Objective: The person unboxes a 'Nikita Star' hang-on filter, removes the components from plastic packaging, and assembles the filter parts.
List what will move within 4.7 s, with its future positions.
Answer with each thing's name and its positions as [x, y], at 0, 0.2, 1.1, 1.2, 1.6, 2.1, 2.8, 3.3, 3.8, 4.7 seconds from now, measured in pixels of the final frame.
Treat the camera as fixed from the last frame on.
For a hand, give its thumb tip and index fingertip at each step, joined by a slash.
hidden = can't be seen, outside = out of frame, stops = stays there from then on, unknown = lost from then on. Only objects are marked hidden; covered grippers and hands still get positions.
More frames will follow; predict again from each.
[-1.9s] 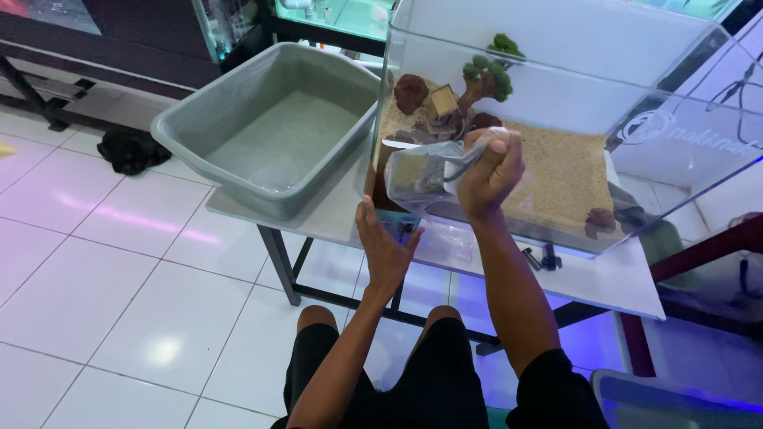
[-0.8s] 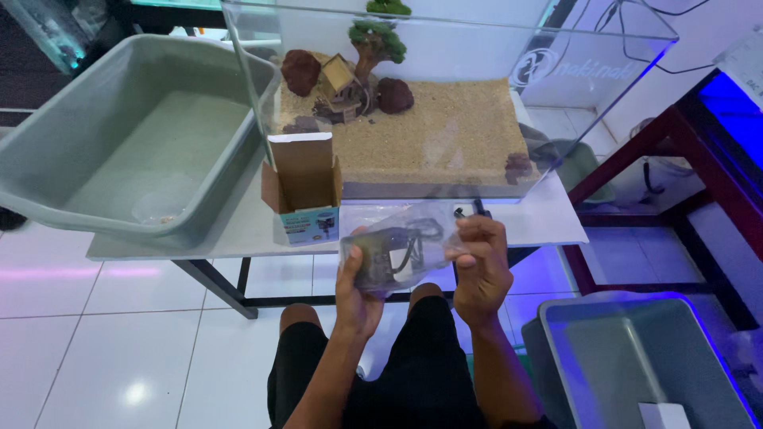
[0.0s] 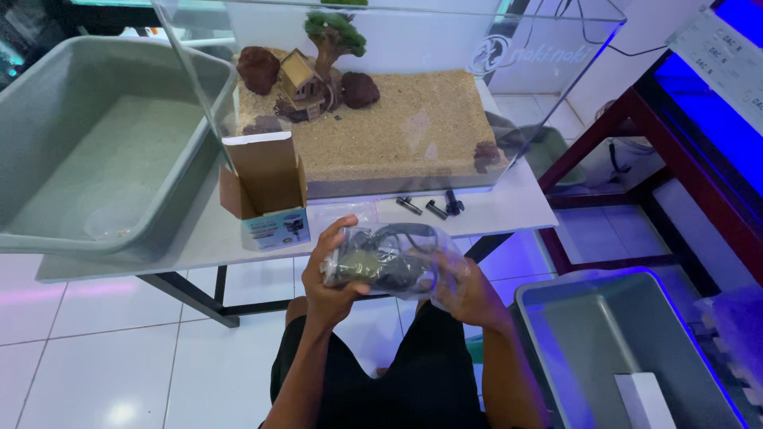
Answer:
hang-on filter with white lid and black cord: [376, 262] [379, 258] [397, 247] [398, 249] [404, 266] [449, 249] [388, 236] [395, 244] [387, 243] [364, 264]
large clear plastic bag: [395, 259] [399, 256] [418, 253] [420, 254] [393, 252] [385, 275] [401, 340] stops
left hand: [374, 300]/[344, 239] [372, 293]/[347, 234] [353, 228]/[354, 240] [352, 228]/[352, 236] [312, 222]/[319, 223] [323, 222]/[326, 217] [391, 250]/[356, 210] [413, 284]/[390, 221] [400, 274]/[360, 211] [353, 269]/[362, 223]
right hand: [417, 292]/[407, 269] [409, 308]/[406, 263] [403, 289]/[420, 258] [409, 290]/[425, 257] [415, 298]/[437, 264] [468, 285]/[495, 263] [427, 290]/[431, 269] [431, 293]/[426, 206] [403, 289]/[411, 216] [472, 210]/[469, 202]

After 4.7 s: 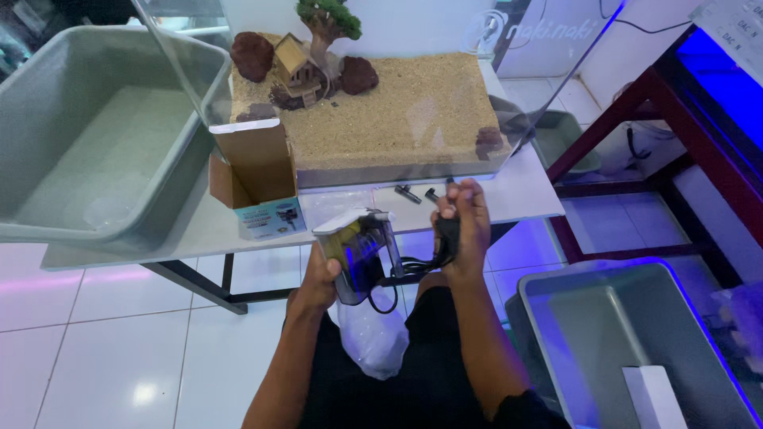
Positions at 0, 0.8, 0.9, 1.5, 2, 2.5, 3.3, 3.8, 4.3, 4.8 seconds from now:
hang-on filter with white lid and black cord: [355, 254] [371, 255] [363, 249] [346, 221] [325, 217] [327, 215] [369, 215] [372, 207] [364, 206] [366, 204]
large clear plastic bag: [373, 336] [373, 336] [373, 336] [378, 298] [389, 233] [383, 244] [412, 281] hidden hidden hidden
left hand: [341, 260]/[354, 212] [359, 276]/[386, 226] [352, 266]/[376, 214] [362, 253]/[317, 200] [339, 243]/[293, 198] [334, 241]/[316, 208] [373, 242]/[358, 198] [374, 224]/[353, 195] [365, 230]/[327, 200] [369, 227]/[334, 199]
right hand: [468, 198]/[465, 190] [402, 197]/[384, 184] [418, 211]/[402, 183] [369, 298]/[375, 231] [380, 244]/[379, 205] [371, 242]/[376, 234] [383, 278]/[397, 199] [385, 250]/[385, 185] [380, 241]/[370, 186] [387, 237]/[376, 182]

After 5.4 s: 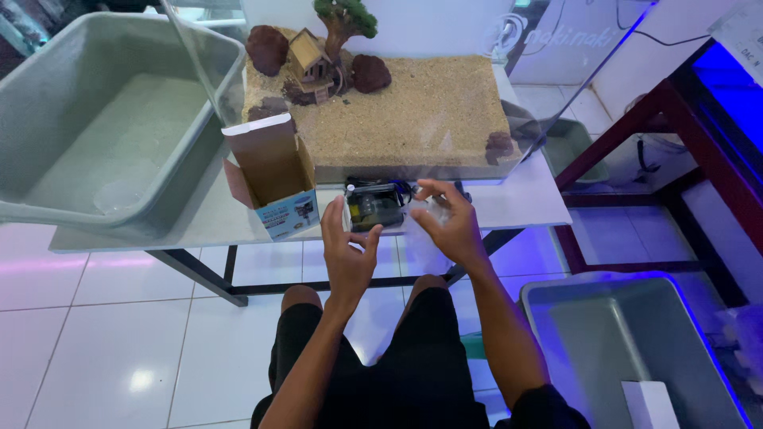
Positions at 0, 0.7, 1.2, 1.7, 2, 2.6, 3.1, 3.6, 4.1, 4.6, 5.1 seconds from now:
teal Nikita Star cardboard box: [275, 188] [275, 188] [275, 188] [274, 198] [272, 198] [272, 197] [271, 198] [270, 194] [270, 193] [266, 192] [354, 175]
large clear plastic bag: [427, 236] [333, 215] [265, 172] [268, 180] [269, 185] hidden hidden hidden hidden hidden hidden
left hand: [380, 232]/[340, 204] [332, 226]/[315, 209] [274, 212]/[215, 191] [266, 209]/[237, 186] [265, 212]/[238, 184] [265, 211]/[269, 199] [266, 209]/[265, 193] [263, 210]/[242, 186] [264, 212]/[261, 191] [286, 221]/[239, 177] [364, 213]/[332, 165]
right hand: [409, 220]/[418, 190] [341, 270]/[334, 207] [297, 197]/[264, 173] [264, 202]/[275, 202] [302, 164]/[303, 143] [291, 191]/[284, 181] [282, 160]/[293, 136] [296, 191]/[296, 181] [302, 211]/[301, 200] [300, 213]/[297, 196] [382, 209]/[395, 177]

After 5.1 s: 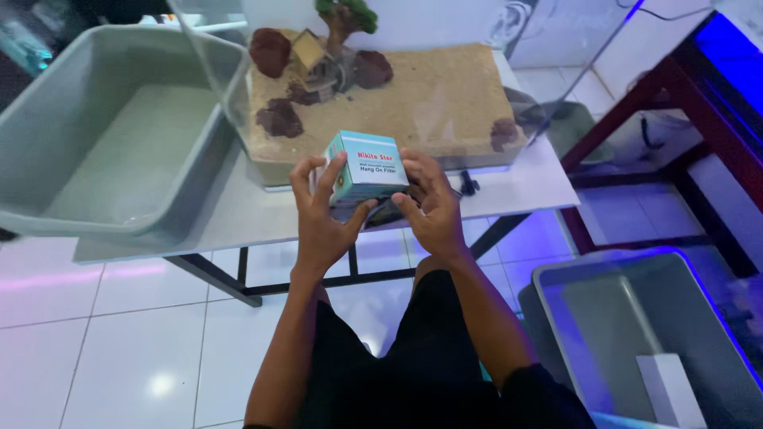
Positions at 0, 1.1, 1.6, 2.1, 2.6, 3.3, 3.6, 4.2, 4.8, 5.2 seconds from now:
teal Nikita Star cardboard box: [367, 170] [604, 257] [687, 343] [611, 321] [603, 317] [594, 311] stops
left hand: [377, 207]/[344, 161] [615, 298]/[603, 216] [700, 382]/[712, 304] [615, 348]/[630, 291] [606, 346]/[619, 303] [632, 318]/[633, 282] [606, 294]/[602, 252] [453, 231]/[438, 198] [386, 238]/[355, 186] [383, 238]/[355, 188]
right hand: [394, 202]/[405, 169] [624, 293]/[681, 270] [705, 380]/outside [627, 342]/[660, 312] [625, 336]/[631, 312] [630, 322]/[661, 291] [601, 304]/[623, 258] [462, 228]/[473, 190] [396, 216]/[396, 185] [387, 228]/[383, 193]

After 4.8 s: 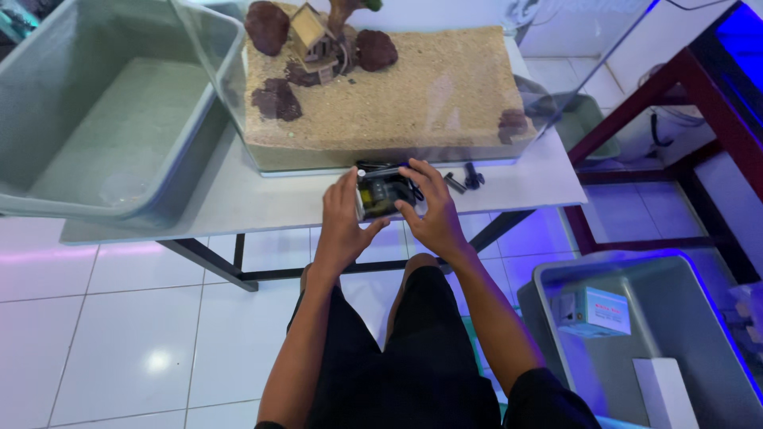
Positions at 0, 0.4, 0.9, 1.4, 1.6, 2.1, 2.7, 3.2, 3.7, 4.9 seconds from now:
hang-on filter with white lid and black cord: [384, 194] [382, 194] [355, 191] [331, 175] [335, 179] [334, 183] [339, 187] [339, 187] [340, 189] [345, 196]
dark plastic filter tube: [426, 180] [426, 180] [426, 180] [426, 180] [426, 180] [426, 180] [412, 185] [402, 186] [389, 183] [418, 169]
left hand: [387, 229]/[357, 174] [384, 229]/[357, 176] [364, 213]/[331, 168] [344, 184]/[294, 155] [346, 185]/[305, 165] [338, 185]/[305, 168] [344, 190]/[311, 170] [342, 190]/[310, 170] [341, 190]/[310, 169] [350, 202]/[317, 183]
right hand: [399, 207]/[400, 175] [389, 219]/[387, 183] [373, 222]/[378, 178] [349, 215]/[370, 163] [358, 218]/[367, 173] [422, 185]/[421, 174] [413, 197]/[407, 186] [398, 199]/[392, 183] [382, 197]/[379, 182] [414, 191]/[423, 171]

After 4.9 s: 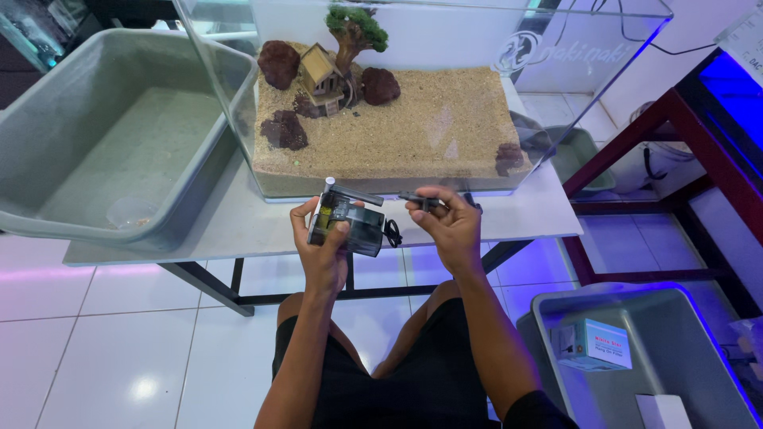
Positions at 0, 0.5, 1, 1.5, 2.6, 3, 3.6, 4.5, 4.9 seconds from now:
hang-on filter with white lid and black cord: [347, 223] [354, 228] [378, 225] [375, 238] [379, 240] [384, 242] [388, 244] [389, 247] [382, 239]
dark plastic filter tube: [418, 199] [412, 212] [414, 209] [403, 216] [421, 219] [422, 222] [420, 225] [420, 228] [431, 218]
left hand: [352, 230]/[320, 210] [358, 238]/[328, 215] [382, 241]/[347, 218] [384, 248]/[372, 221] [379, 241]/[371, 217] [385, 245]/[377, 220] [391, 248]/[383, 203] [393, 257]/[388, 216] [382, 243]/[374, 207]
right hand: [414, 220]/[423, 200] [410, 217]/[411, 206] [421, 208]/[405, 207] [413, 216]/[398, 213] [415, 227]/[414, 217] [407, 234]/[410, 223] [393, 236]/[391, 223] [395, 241]/[396, 227] [408, 241]/[412, 204]

